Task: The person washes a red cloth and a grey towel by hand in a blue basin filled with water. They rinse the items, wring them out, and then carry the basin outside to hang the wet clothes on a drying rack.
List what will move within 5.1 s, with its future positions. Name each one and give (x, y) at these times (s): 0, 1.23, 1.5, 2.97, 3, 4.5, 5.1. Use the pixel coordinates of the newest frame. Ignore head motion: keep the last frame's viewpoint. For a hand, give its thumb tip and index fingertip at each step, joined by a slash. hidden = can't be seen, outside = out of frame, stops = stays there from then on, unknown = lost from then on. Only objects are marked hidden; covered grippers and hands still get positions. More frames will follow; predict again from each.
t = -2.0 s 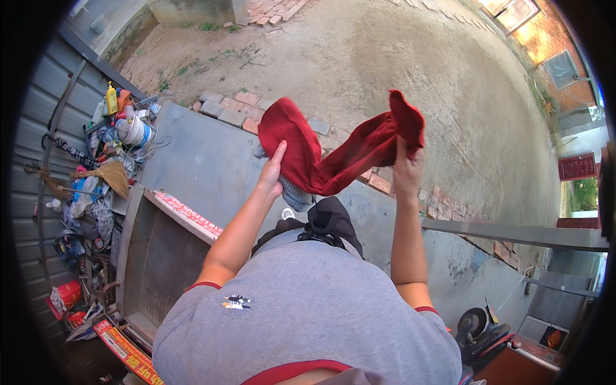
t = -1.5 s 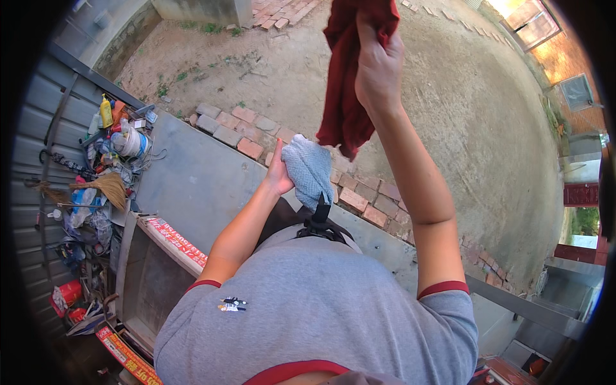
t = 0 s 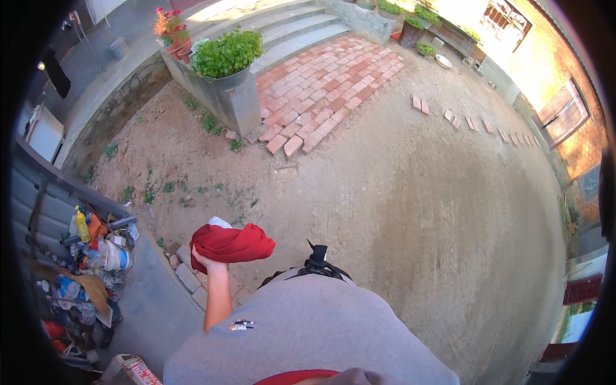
red cloth: (232, 244) (309, 23) (291, 19) outside outside outside outside
grey knitted towel: (220, 223) (308, 17) (287, 14) outside outside outside outside
left hand: (196, 242)/(206, 226) (291, 17)/(297, 18) (274, 16)/(278, 15) outside outside outside outside
right hand: (381, 310)/(382, 312) (363, 76)/(362, 78) (335, 29)/(335, 31) outside outside outside outside

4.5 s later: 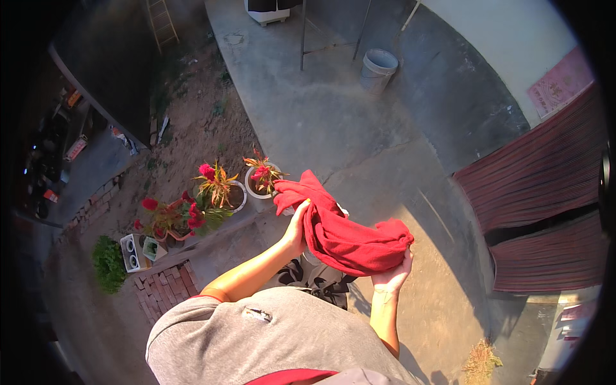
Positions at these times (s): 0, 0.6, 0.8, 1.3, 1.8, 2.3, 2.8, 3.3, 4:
red cloth: (344, 234) (427, 105) (447, 73) (406, 33) outside outside outside outside outside
grey knitted towel: (339, 212) (362, 140) (353, 91) (307, 25) outside outside outside outside outside
left hand: (305, 201)/(319, 206) (370, 115)/(366, 127) (362, 80)/(358, 90) (303, 18)/(307, 25) outside outside outside outside outside
right hand: (409, 246)/(396, 230) (495, 102)/(485, 97) (492, 66)/(481, 62) (425, 14)/(418, 14) outside outside outside outside outside

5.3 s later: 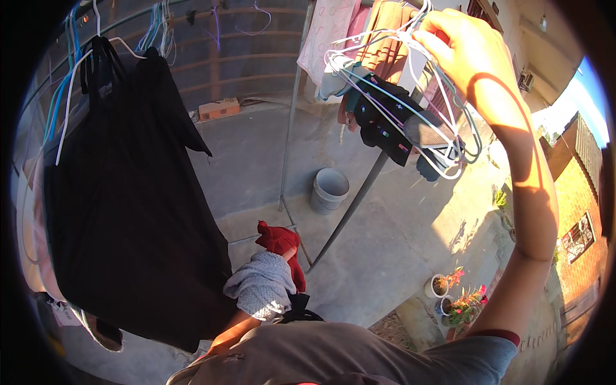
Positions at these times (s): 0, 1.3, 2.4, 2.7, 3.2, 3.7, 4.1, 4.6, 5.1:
red cloth: (281, 245) (276, 248) (311, 251) (323, 264) (323, 266) (314, 266) (315, 270) (308, 274) (305, 269)
grey knitted towel: (262, 285) (259, 292) (270, 290) (271, 285) (279, 281) (277, 282) (270, 287) (274, 286) (268, 280)
purple wire hanger: (395, 101) (344, 151) (334, 269) (337, 269) (342, 257) (339, 278) (345, 272) (363, 279) (347, 288)
left hand: (296, 284)/(290, 275) (297, 282)/(292, 271) (308, 267)/(306, 255) (317, 264)/(319, 264) (312, 276)/(313, 254) (308, 285)/(311, 260) (309, 279)/(307, 260) (305, 271)/(300, 258) (303, 261)/(297, 255)
right hand: (419, 42)/(438, 39) (437, 124)/(420, 120) (329, 253)/(321, 252) (335, 247)/(326, 245) (337, 247)/(335, 244) (332, 260)/(328, 260) (338, 249)/(335, 248) (379, 276)/(374, 282) (360, 278)/(357, 283)

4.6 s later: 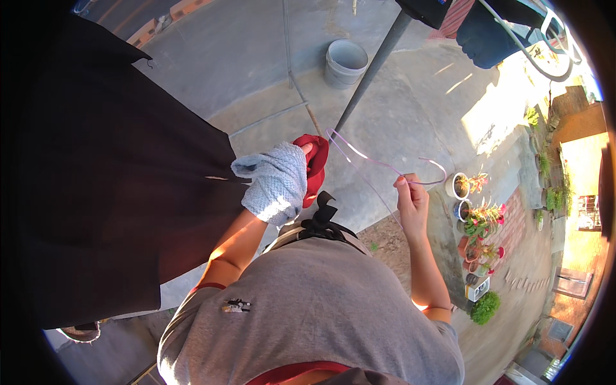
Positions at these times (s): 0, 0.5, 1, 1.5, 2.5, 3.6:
red cloth: (315, 166) (311, 158) (317, 163) (320, 150) (331, 113) (315, 117)
grey knitted towel: (274, 182) (267, 176) (279, 180) (278, 178) (267, 192) (257, 195)
purple wire hanger: (380, 178) (359, 189) (343, 183) (356, 183) (340, 151) (329, 106)
left hand: (310, 161)/(305, 146) (307, 149)/(302, 142) (318, 154)/(314, 142) (319, 154)/(318, 143) (300, 166)/(293, 161) (292, 161)/(289, 146)
right hand: (401, 178)/(393, 185) (375, 180)/(372, 184) (338, 152)/(330, 159) (357, 151)/(351, 160) (365, 108)/(362, 123) (343, 83)/(339, 83)

